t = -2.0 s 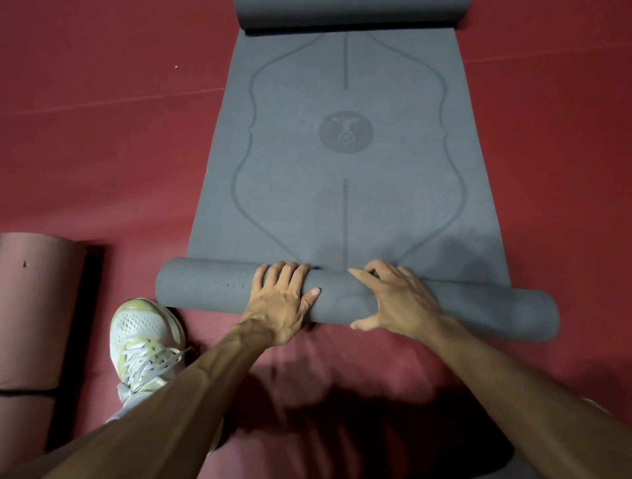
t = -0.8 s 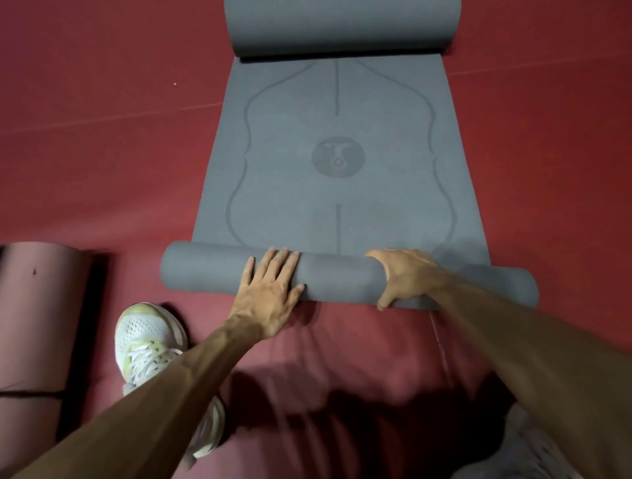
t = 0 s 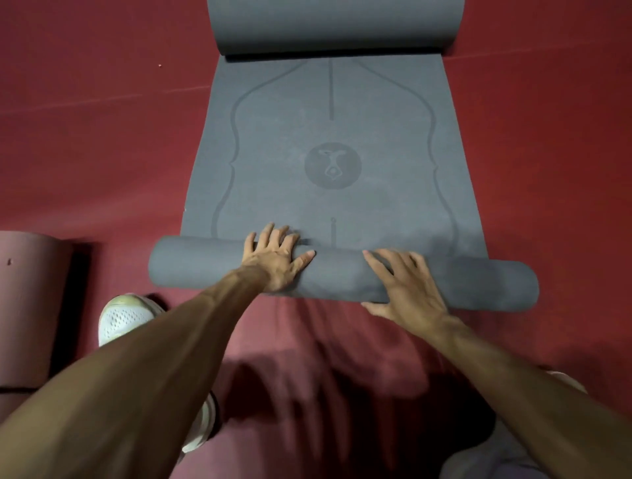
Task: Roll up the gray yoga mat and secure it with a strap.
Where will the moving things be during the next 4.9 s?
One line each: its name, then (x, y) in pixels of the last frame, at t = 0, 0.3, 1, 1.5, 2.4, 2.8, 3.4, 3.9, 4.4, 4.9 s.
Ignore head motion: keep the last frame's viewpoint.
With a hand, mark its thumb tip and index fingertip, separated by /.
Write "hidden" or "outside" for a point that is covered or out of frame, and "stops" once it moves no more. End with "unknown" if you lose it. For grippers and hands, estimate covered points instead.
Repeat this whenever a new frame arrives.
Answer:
gray yoga mat: (334, 173) (336, 164) (338, 157) (336, 189) (338, 170) (339, 164) (346, 195) (345, 187) (345, 174) (348, 182)
left hand: (310, 251)/(296, 233) (313, 228)/(299, 212) (310, 258)/(300, 230) (311, 300)/(297, 260) (312, 237)/(308, 239) (302, 277)/(298, 236) (312, 307)/(308, 262) (320, 253)/(315, 229) (321, 211)/(311, 221) (305, 250)/(296, 223)
right hand: (363, 307)/(369, 253) (360, 304)/(360, 243) (361, 288)/(355, 234) (359, 329)/(351, 267) (363, 311)/(356, 248) (356, 294)/(352, 240) (366, 328)/(356, 264) (368, 329)/(371, 250) (369, 282)/(367, 217) (378, 294)/(369, 244)

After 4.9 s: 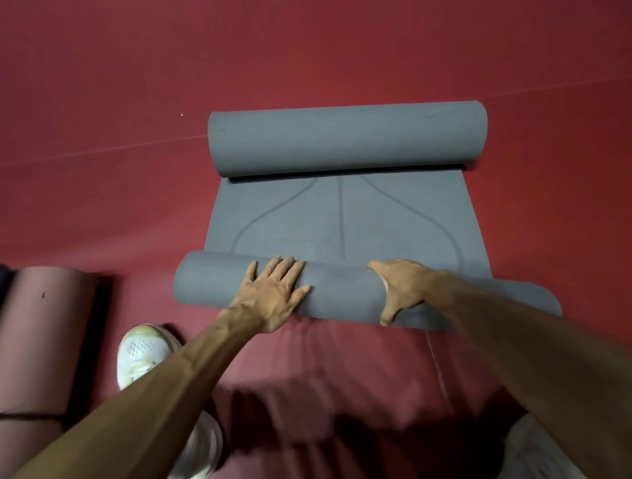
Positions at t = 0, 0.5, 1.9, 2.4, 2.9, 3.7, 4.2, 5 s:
gray yoga mat: (349, 219) (353, 241) (352, 251) (355, 271) (352, 260) (360, 267) (349, 264) (348, 257)
left hand: (309, 284)/(301, 257) (313, 320)/(300, 280) (307, 306)/(295, 282) (318, 311)/(301, 284) (322, 265)/(311, 264) (304, 274)/(297, 274) (303, 269)/(284, 266) (300, 261)/(288, 239)
right hand: (379, 326)/(370, 276) (382, 353)/(373, 291) (374, 348)/(365, 290) (369, 356)/(360, 291) (362, 351)/(367, 282) (376, 343)/(363, 273) (375, 343)/(360, 276) (371, 321)/(354, 263)

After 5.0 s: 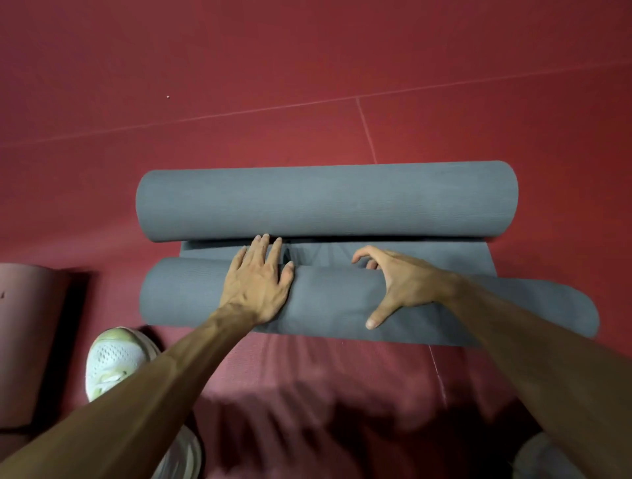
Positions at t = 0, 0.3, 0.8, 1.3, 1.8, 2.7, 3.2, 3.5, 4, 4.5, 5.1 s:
gray yoga mat: (344, 257) (349, 243) (347, 227) (344, 230) (351, 280) (351, 248) (350, 254) (353, 272) (347, 264) (342, 250) (344, 247)
left hand: (290, 260)/(277, 234) (291, 230)/(275, 201) (296, 202)/(280, 175) (296, 233)/(281, 210) (293, 288)/(282, 265) (299, 221)/(287, 198) (291, 249)/(285, 232) (290, 268)/(284, 248) (293, 246)/(283, 219) (291, 217)/(278, 183) (282, 231)/(283, 204)
right hand: (367, 330)/(350, 263) (365, 270)/(371, 242) (325, 302)/(346, 230) (347, 304)/(341, 236) (347, 350)/(344, 274) (356, 335)/(364, 248) (359, 319)/(354, 249) (362, 337)/(353, 268) (353, 316)/(352, 255) (351, 310)/(361, 246) (375, 310)/(358, 235)

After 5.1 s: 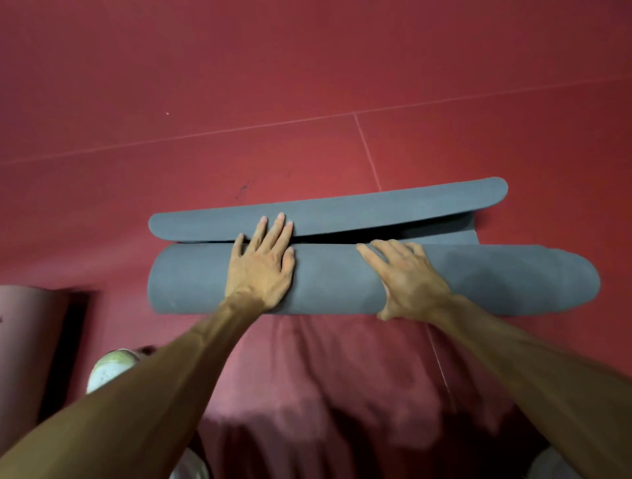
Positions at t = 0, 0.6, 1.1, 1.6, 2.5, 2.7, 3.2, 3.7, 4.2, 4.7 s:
gray yoga mat: (351, 262) (360, 304) (357, 281) (358, 275) (359, 314) (354, 308) (357, 308) (364, 312) (354, 329) (380, 262)
left hand: (289, 247)/(288, 220) (289, 297)/(287, 265) (296, 245)/(291, 220) (297, 229)/(290, 217) (288, 282)/(286, 278) (286, 268)/(288, 275) (297, 259)/(297, 246) (303, 264)/(295, 272) (375, 374)/(386, 279) (506, 337)/(499, 220)
right hand: (383, 324)/(363, 249) (387, 360)/(362, 284) (381, 366)/(381, 275) (378, 320)/(366, 237) (358, 311)/(376, 268) (371, 265)/(385, 232) (369, 261)/(389, 261) (416, 358)/(416, 271) (417, 386)/(426, 292) outside

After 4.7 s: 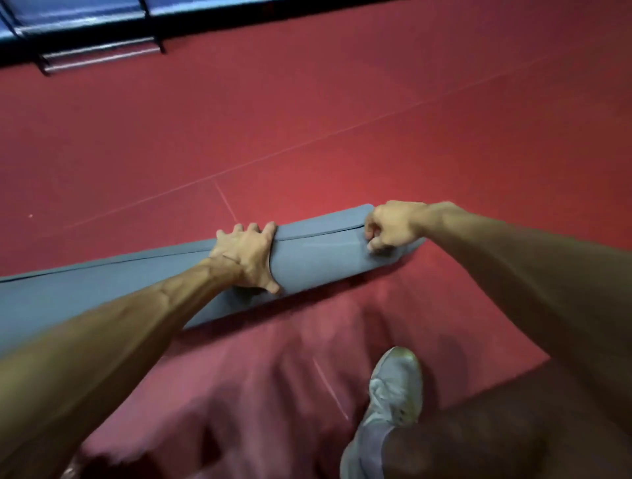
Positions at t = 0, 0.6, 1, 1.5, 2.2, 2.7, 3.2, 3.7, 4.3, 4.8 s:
gray yoga mat: (197, 281) (428, 194) (535, 278) (524, 330) (400, 112) (133, 159) (67, 188) outside outside outside
black cord strap: hidden outside outside outside (587, 224) (196, 143) (125, 185) outside hidden outside
left hand: (282, 299)/(272, 234) (500, 252)/(509, 149) (568, 348)/(623, 278) (547, 387)/(589, 318) (400, 188)/(377, 45) (161, 235)/(79, 150) (12, 168)/outside outside outside outside
right hand: (369, 248)/(370, 241) (589, 311)/(579, 305) (565, 433)/(570, 442) (534, 472)/outside (537, 129)/(493, 138) (142, 70)/(235, 78) (57, 171)/(148, 109) (28, 145)/(48, 140) unknown

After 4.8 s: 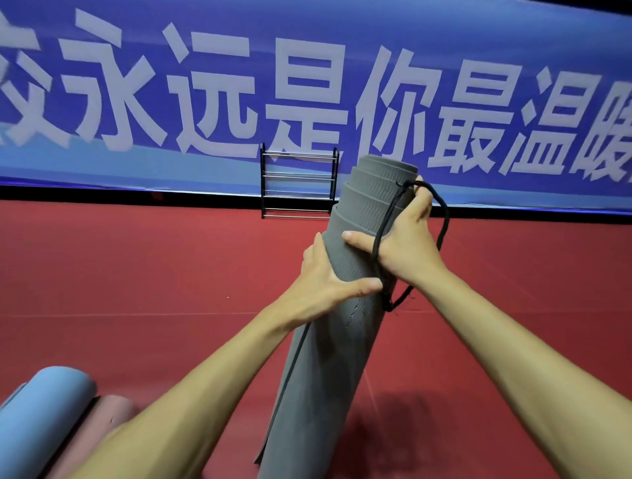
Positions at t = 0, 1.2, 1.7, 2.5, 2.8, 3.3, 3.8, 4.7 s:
gray yoga mat: (338, 316) (330, 309) (333, 304) (360, 329) (362, 326) (376, 338) (362, 334) (342, 337)
black cord strap: (407, 242) (353, 206) (342, 253) (391, 282) (393, 278) (393, 324) (372, 326) (349, 301)
left hand: (384, 288)/(335, 234) (286, 214)/(303, 233) (283, 228)/(304, 234) (336, 240)/(367, 252) (346, 273)/(373, 251) (354, 291)/(379, 246) (341, 244)/(344, 262) (310, 269)/(329, 275)
right hand: (342, 235)/(401, 188) (397, 148)/(399, 106) (394, 233)/(389, 240) (417, 314)/(391, 274) unknown

